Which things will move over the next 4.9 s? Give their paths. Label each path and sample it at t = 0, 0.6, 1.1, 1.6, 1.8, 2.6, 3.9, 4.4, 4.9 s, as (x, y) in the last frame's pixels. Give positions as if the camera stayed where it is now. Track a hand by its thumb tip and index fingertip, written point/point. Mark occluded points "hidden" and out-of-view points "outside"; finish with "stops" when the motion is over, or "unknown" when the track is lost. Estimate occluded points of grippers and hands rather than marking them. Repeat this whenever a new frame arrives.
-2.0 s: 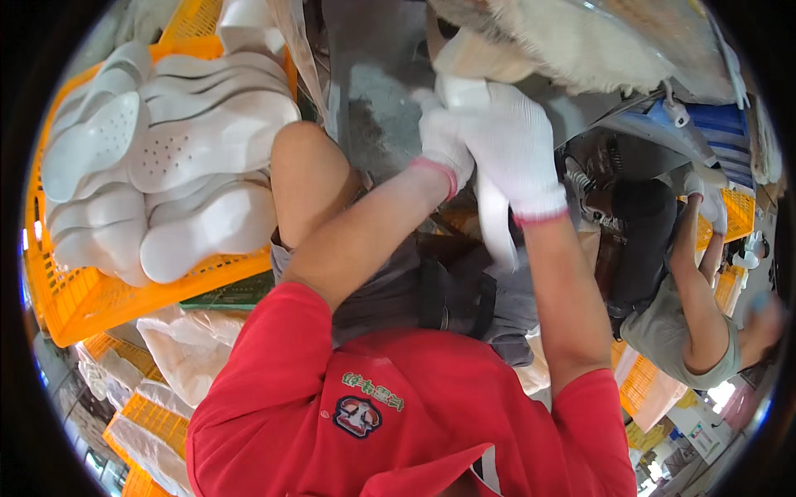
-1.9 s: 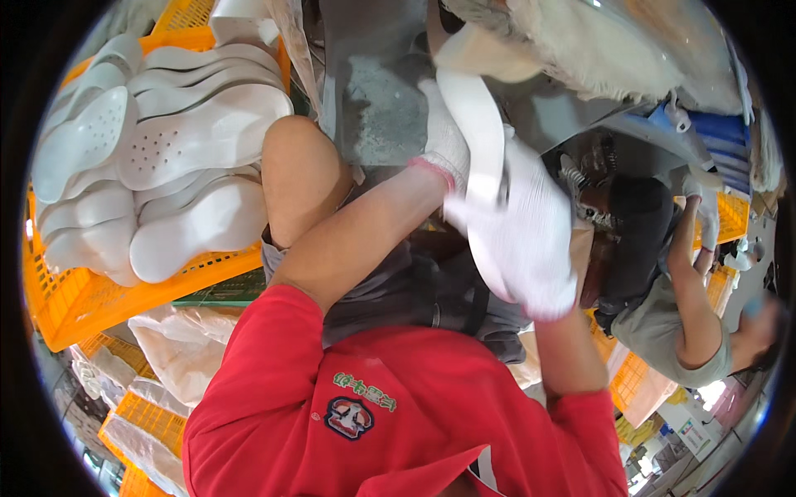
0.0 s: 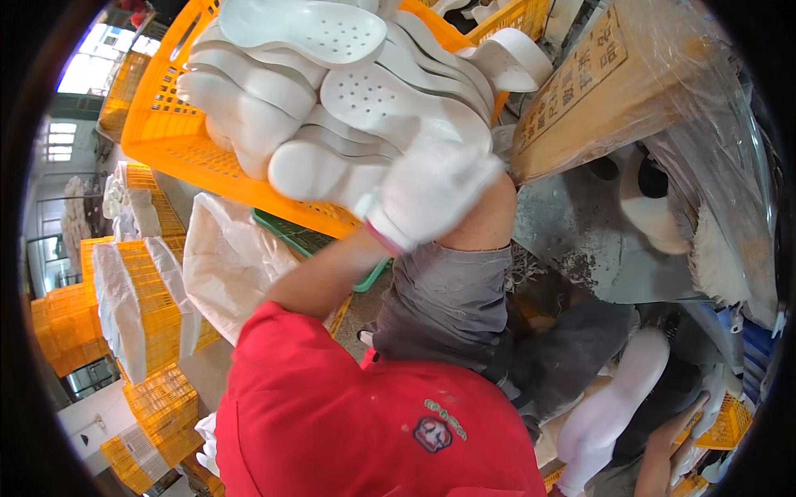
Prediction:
white perforated shoe sole: (404, 112) (419, 112) (417, 252) (616, 341) (637, 346) (608, 281) (652, 298) (615, 276) (603, 291)
white perforated shoe sole: hidden hidden (314, 41) (235, 92) stops
left hand: (522, 196)/(513, 184) (470, 108)/(471, 89) (294, 63)/(278, 46) (582, 279)/(576, 259) (642, 286)/(643, 287) (617, 283)/(607, 253) (648, 257)/(647, 260) (625, 202)/(635, 225) (615, 193)/(637, 224)
right hand: (585, 400)/(593, 390) (579, 390)/(595, 372) (522, 312)/(537, 262) (604, 408)/(633, 387) (606, 406)/(638, 396) (666, 259)/(668, 253) (631, 333)/(648, 302) (609, 296)/(627, 270) (595, 289)/(625, 246)

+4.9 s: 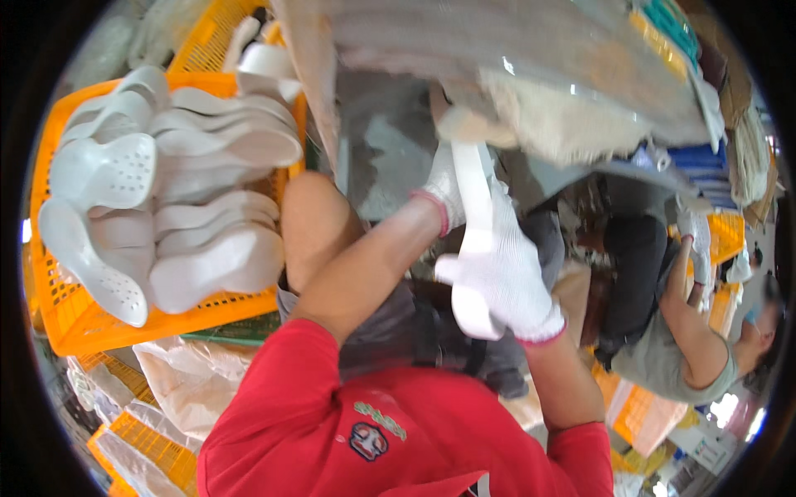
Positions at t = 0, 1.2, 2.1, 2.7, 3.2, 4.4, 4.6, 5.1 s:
white perforated shoe sole: (475, 224) (477, 190) hidden hidden hidden hidden hidden hidden
white perforated shoe sole: (230, 145) (230, 145) (230, 155) (420, 303) (570, 216) (541, 153) (481, 170) (531, 187)
left hand: (446, 118)/(486, 132) (429, 130)/(488, 140) (266, 125)/(259, 104) (471, 275)/(466, 244) (519, 161)/(516, 152) (511, 136)/(499, 124) (442, 167)/(431, 143) (508, 143)/(526, 156)
right hand: (454, 234)/(468, 169) (470, 261)/(478, 208) (556, 351)/(562, 337) (521, 314)/(522, 270) (573, 257)/(597, 222) (550, 173)/(575, 154) (541, 152)/(543, 148) (537, 252)/(531, 218)

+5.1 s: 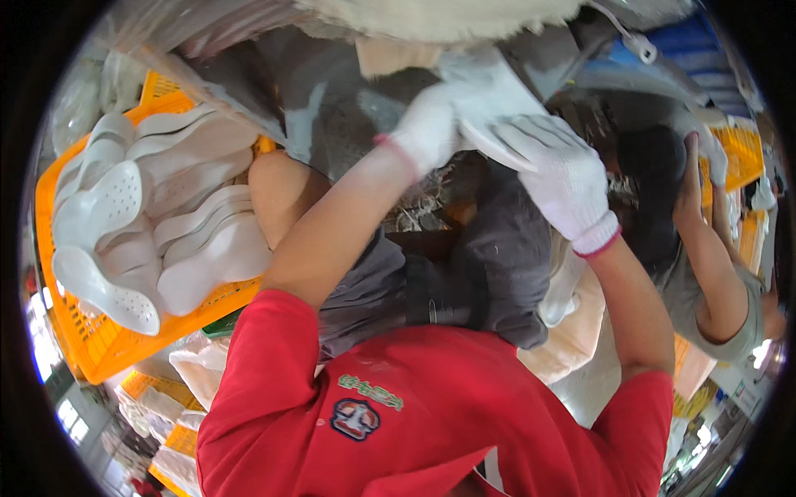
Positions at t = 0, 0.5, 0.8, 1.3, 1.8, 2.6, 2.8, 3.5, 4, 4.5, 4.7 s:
white perforated shoe sole: (491, 106) (429, 115) (458, 166) (433, 155) (444, 162) (449, 150) (433, 144) hidden hidden hidden hidden
white perforated shoe sole: (199, 180) (199, 180) (199, 180) (199, 180) (199, 180) (199, 180) (199, 180) (184, 167) (390, 258) (559, 132) (496, 80)
left hand: (463, 67)/(491, 78) (416, 65)/(450, 68) (415, 83)/(443, 81) (376, 79)/(450, 87) (382, 95)/(445, 90) (397, 70)/(418, 67) (396, 49)/(422, 47) (210, 154)/(212, 146) (419, 233)/(396, 189) (507, 103)/(505, 87) (445, 68)/(434, 65)
right hand: (522, 179)/(505, 141) (441, 148)/(438, 118) (422, 131)/(427, 110) (414, 227)/(444, 163) (409, 185)/(419, 126) (481, 183)/(465, 144) (489, 177)/(466, 157) (565, 275)/(567, 253) (513, 248)/(514, 209) (568, 188)/(591, 157) (523, 97)/(523, 79)

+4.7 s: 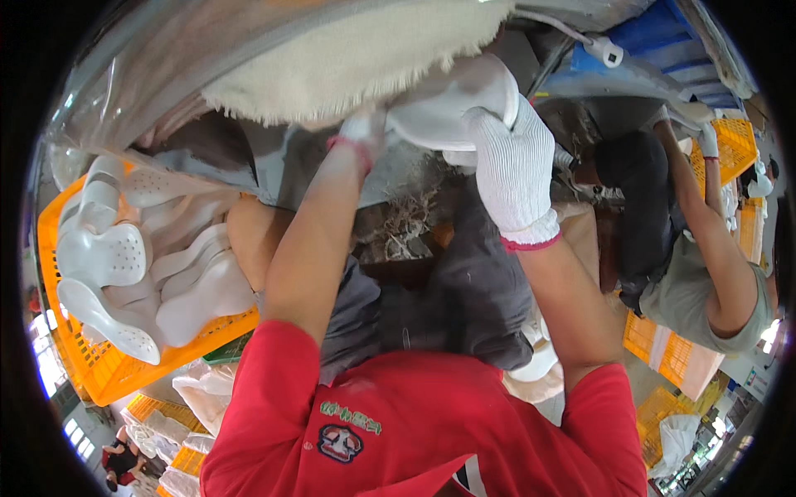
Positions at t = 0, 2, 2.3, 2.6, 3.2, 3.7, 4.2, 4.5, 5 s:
white perforated shoe sole: (450, 109) (375, 159) (378, 147) (395, 220) (361, 129) (400, 208) (418, 214) (397, 189) hidden
white perforated shoe sole: (201, 248) (201, 248) (201, 248) (201, 248) (201, 248) (201, 248) (201, 248) (201, 248) (191, 211)
left hand: (409, 98)/(401, 94) (346, 100)/(388, 102) (392, 112)/(397, 100) (360, 97)/(402, 113) (316, 82)/(372, 72) (352, 118)/(399, 109) (344, 130)/(386, 114) (356, 120)/(384, 127) (192, 230)/(184, 206)
right hand: (476, 126)/(476, 106) (399, 209)/(389, 164) (397, 168)/(378, 136) (358, 234)/(365, 156) (369, 185)/(376, 152) (364, 211)/(376, 164) (460, 280)/(456, 250) (461, 239)/(456, 215) (552, 293)/(557, 270)

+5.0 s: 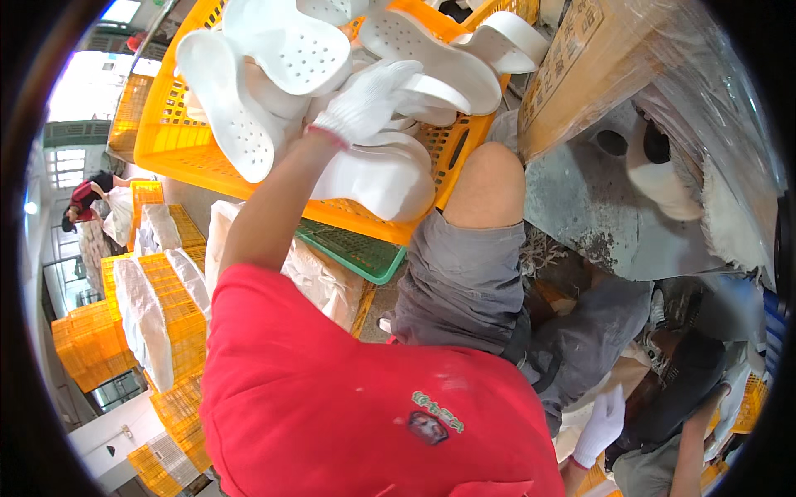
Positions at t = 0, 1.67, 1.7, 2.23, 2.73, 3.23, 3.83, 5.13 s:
white perforated shoe sole: (404, 93) (614, 265) (618, 274) (668, 226) (657, 271) (628, 215) (610, 286) (622, 236)
left hand: (416, 113)/(426, 88) (648, 258)/(635, 236) (657, 259)/(645, 243) (658, 198)/(651, 190) (670, 246)/(666, 229) (617, 159)/(636, 166) (628, 194)/(644, 215) (618, 162)/(639, 196)
right hand: (600, 401)/(614, 389) (680, 230)/(684, 225) (682, 230)/(685, 226) (685, 257)/(708, 255) (651, 291)/(679, 257) (625, 244)/(643, 220) (600, 290)/(623, 242) (601, 276)/(621, 262)

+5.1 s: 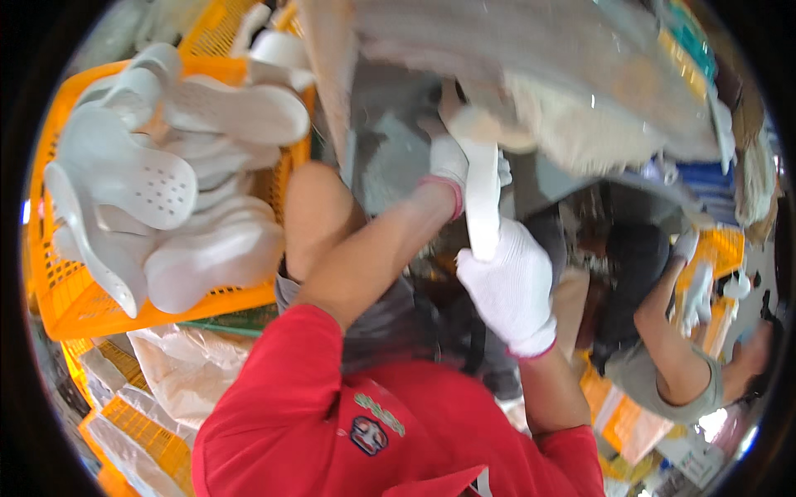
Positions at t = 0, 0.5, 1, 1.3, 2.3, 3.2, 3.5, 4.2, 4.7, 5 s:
white perforated shoe sole: (481, 186) (475, 227) (469, 201) (463, 196) hidden hidden hidden hidden hidden hidden
white perforated shoe sole: (90, 242) (90, 242) (90, 242) (90, 242) (77, 243) (572, 218) (515, 162) (564, 222) (534, 148) (494, 231)
left hand: (447, 115)/(484, 138) (458, 144)/(450, 143) (453, 135)/(444, 119) (454, 115)/(439, 93) (85, 198)/(71, 211) (535, 174)/(533, 160) (454, 132)/(431, 127) (541, 171)/(537, 176) (485, 124)/(463, 114) (499, 191)/(489, 179)
right hand: (467, 244)/(483, 219) (478, 273)/(486, 243) (470, 244)/(479, 208) (479, 225)/(483, 189) (553, 300)/(558, 283) (568, 276)/(584, 252) (549, 176)/(549, 172) (562, 264)/(606, 230) (564, 169)/(583, 150) (548, 141)/(544, 143)

